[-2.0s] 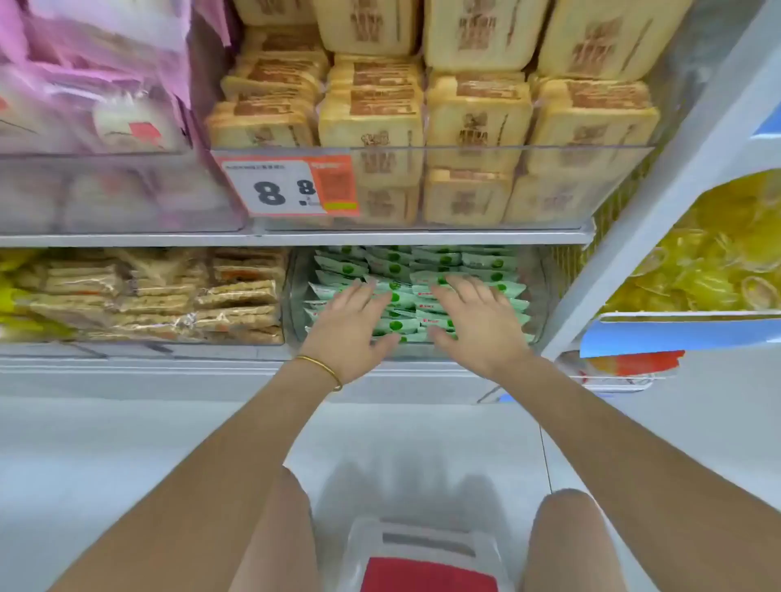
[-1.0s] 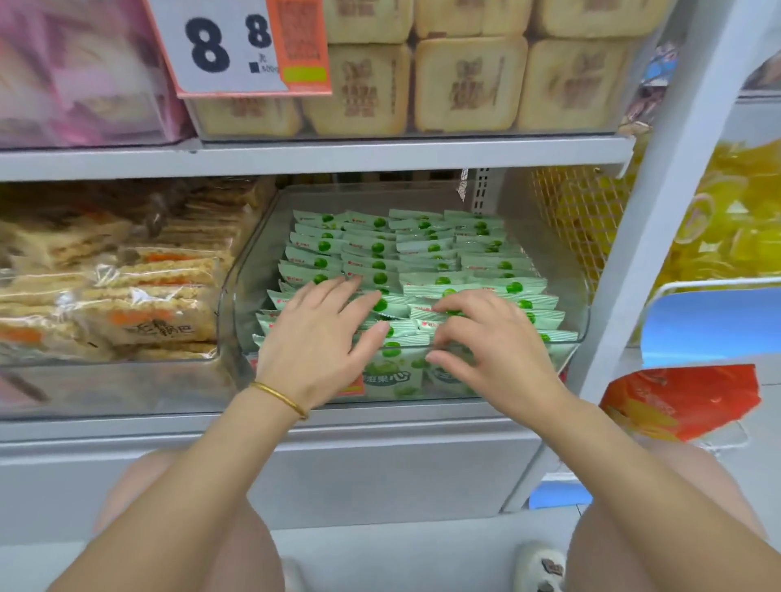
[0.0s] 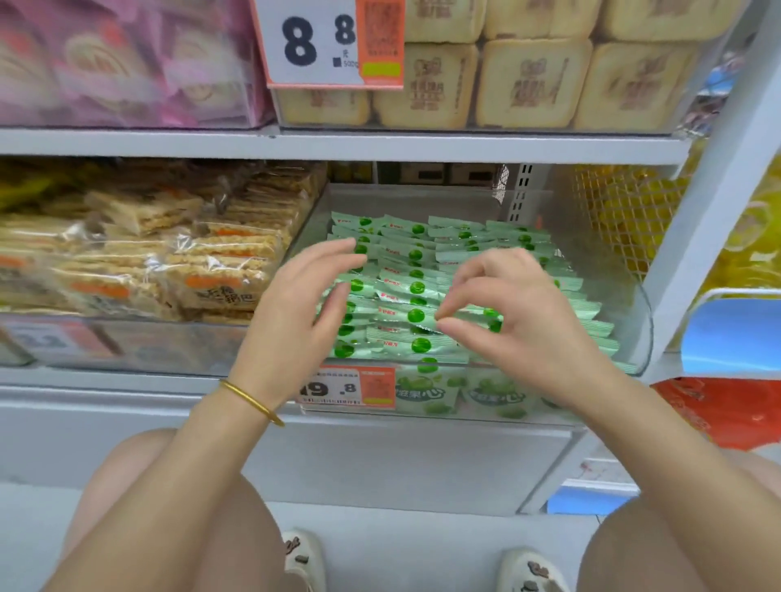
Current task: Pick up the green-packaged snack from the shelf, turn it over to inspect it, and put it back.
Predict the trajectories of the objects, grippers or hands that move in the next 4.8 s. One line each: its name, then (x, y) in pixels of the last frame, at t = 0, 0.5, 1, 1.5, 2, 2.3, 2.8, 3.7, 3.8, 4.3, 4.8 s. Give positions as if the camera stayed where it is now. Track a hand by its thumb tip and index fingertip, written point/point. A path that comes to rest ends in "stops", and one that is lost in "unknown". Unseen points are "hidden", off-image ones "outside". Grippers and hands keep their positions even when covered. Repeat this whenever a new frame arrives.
green snack packet: (339, 350) (329, 350) (330, 291) (380, 259) (381, 260) (371, 240) (369, 246) (363, 254) (369, 252) (357, 250) (339, 324)
left hand: (341, 283)/(362, 258) (320, 285)/(339, 266) (330, 268)/(313, 198) (370, 293)/(364, 222) (373, 302)/(372, 217) (393, 307)/(355, 202) (352, 271)/(318, 177) (345, 266)/(345, 213) (347, 260)/(349, 219) (347, 286)/(343, 229) (295, 266)/(311, 238)
right hand: (430, 317)/(434, 319) (331, 341)/(336, 337) (354, 243)/(355, 250) (399, 223)/(406, 259) (403, 228)/(405, 256) (390, 226)/(386, 243) (396, 224)/(407, 168) (402, 236)/(394, 220) (394, 240)/(395, 221) (376, 265)/(370, 208) (329, 322)/(336, 288)

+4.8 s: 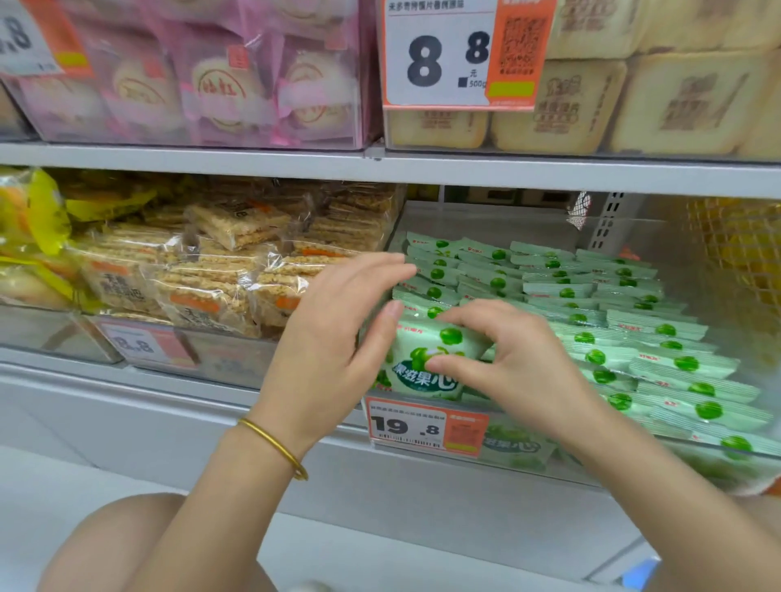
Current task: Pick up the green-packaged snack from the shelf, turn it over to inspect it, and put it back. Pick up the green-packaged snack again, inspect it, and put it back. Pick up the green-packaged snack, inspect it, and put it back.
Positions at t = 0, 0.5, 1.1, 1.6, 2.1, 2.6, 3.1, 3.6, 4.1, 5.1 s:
green snack packet: (430, 360) (409, 383) (427, 391) stops
green snack packet: (431, 376) (431, 376) (415, 359) (436, 299) (485, 288) (491, 294) (463, 257) (481, 274) (470, 285) (415, 345)
left hand: (395, 298)/(411, 267) (394, 323)/(398, 321) (412, 355)/(413, 307) (445, 330)/(438, 227) (469, 349)/(459, 228) (467, 351)/(472, 240) (469, 300)/(468, 243) (471, 334)/(467, 234) (443, 298)/(423, 246) (378, 291)/(405, 253)
right hand: (420, 358)/(426, 320) (406, 384)/(420, 389) (415, 339)/(417, 342) (469, 253)/(469, 261) (515, 249)/(508, 272) (519, 259)/(510, 282) (506, 266)/(494, 248) (510, 266)/(504, 233) (512, 289)/(514, 205) (391, 338)/(400, 307)

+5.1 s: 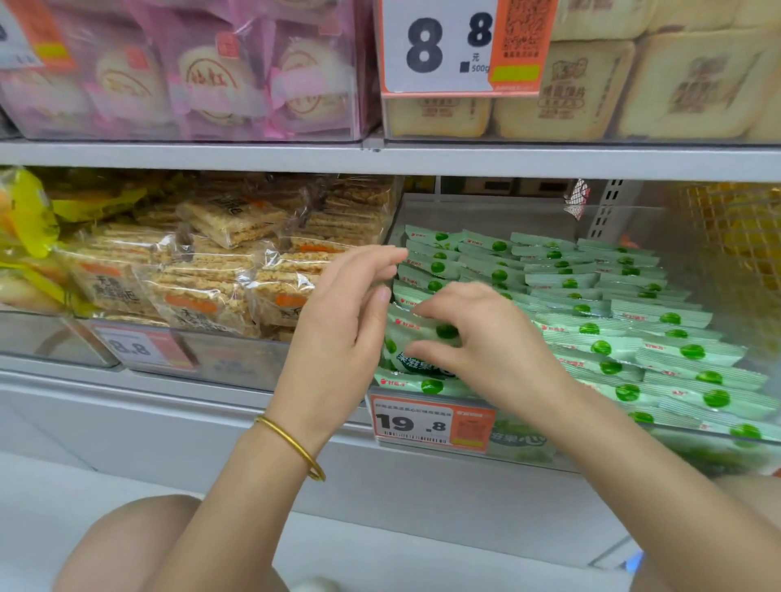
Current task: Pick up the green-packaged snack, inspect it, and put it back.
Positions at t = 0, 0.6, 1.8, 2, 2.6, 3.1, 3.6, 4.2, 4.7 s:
green snack packet: (420, 342) (416, 363) (434, 365) stops
green snack packet: (417, 333) (417, 333) (429, 345) (433, 338) (461, 283) (492, 279) (493, 283) (474, 258) (487, 268)
left hand: (381, 286)/(407, 247) (397, 318)/(420, 291) (404, 344)/(418, 306) (404, 346)/(419, 286) (455, 309)/(471, 211) (485, 348)/(480, 218) (479, 346)/(479, 223) (463, 288)/(444, 197) (485, 320)/(477, 221)
right hand: (395, 335)/(403, 303) (409, 359)/(418, 339) (426, 332)/(429, 334) (430, 318)/(433, 328) (502, 229)/(501, 237) (520, 229)/(501, 266) (525, 235)/(507, 278) (513, 247)/(505, 215) (507, 263)/(507, 217)

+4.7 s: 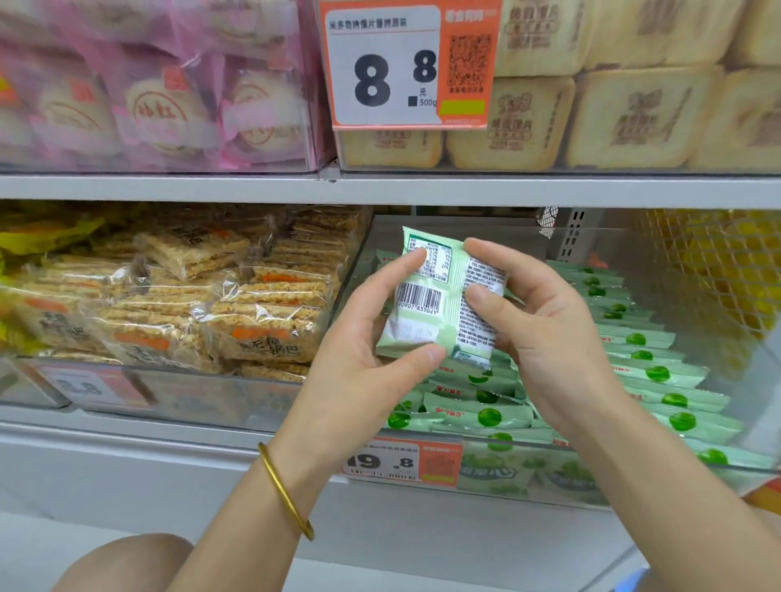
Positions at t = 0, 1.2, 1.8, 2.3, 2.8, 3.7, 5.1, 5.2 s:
green snack packet: (444, 299) (414, 338) (400, 355) (397, 360) (391, 365) hidden hidden hidden
green snack packet: (391, 333) (391, 333) (391, 333) (391, 333) (391, 333) (381, 355) (449, 327) (445, 327)
left hand: (444, 352)/(431, 252) (419, 347)/(376, 304) (350, 354)/(384, 286) (350, 348)/(377, 329) (336, 384)/(361, 385) (429, 397)/(415, 381) (453, 370)/(451, 267) (446, 373)/(442, 266)
right hand: (466, 292)/(464, 246) (418, 310)/(431, 310) (398, 369)/(430, 358) (390, 355)/(414, 348) (385, 372)/(396, 358) (396, 349)/(402, 349) (477, 269)/(477, 277) (473, 268)/(469, 275)

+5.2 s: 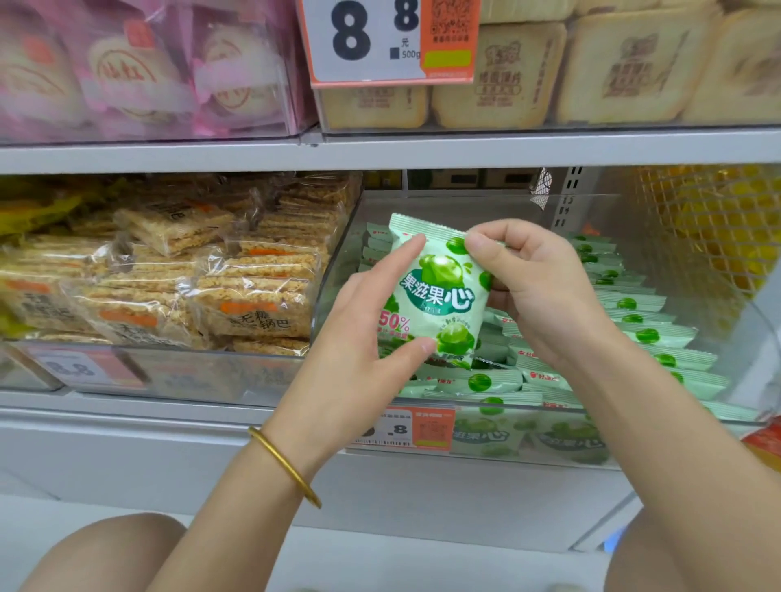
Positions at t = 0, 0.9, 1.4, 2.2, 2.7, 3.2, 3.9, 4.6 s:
green snack packet: (434, 293) (421, 261) (428, 270) (442, 245) (409, 275) (376, 322) (400, 334) (400, 334)
green snack packet: (366, 292) (366, 292) (366, 292) (366, 292) (366, 292) (366, 292) (359, 303) (405, 248)
left hand: (437, 340)/(431, 230) (448, 332)/(409, 249) (426, 326)/(422, 229) (360, 272)/(376, 254) (412, 360)/(389, 361) (395, 366)/(389, 371) (404, 355)/(377, 348) (411, 353)/(394, 353)
right hand: (462, 234)/(458, 241) (448, 231)/(435, 246) (454, 250)/(463, 209) (465, 243)/(475, 232) (424, 255)/(433, 248) (374, 326)/(379, 299) (386, 309)/(394, 308) (464, 210)/(460, 218)

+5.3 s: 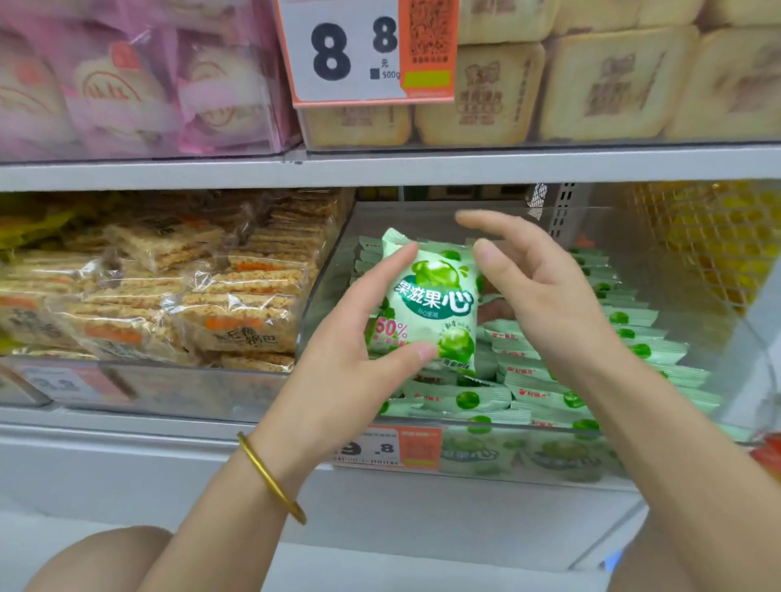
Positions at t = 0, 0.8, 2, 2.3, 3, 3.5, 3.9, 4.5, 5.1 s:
green snack packet: (427, 303) (424, 303) (401, 276) (405, 286) (452, 247) (388, 293) (366, 321) (382, 347) (395, 349)
left hand: (434, 347)/(425, 237) (407, 345)/(420, 252) (403, 307)/(379, 274) (381, 295)/(347, 259) (352, 294)/(370, 272) (403, 363)/(386, 346) (398, 367)/(394, 339) (381, 345)/(375, 308) (411, 349)/(389, 328)
right hand: (471, 245)/(454, 219) (447, 275)/(429, 250) (439, 274)/(457, 258) (465, 249)/(450, 252) (456, 258)/(465, 253) (394, 289)/(413, 261) (367, 321)/(367, 297) (372, 333)/(377, 333) (379, 319)/(379, 301)

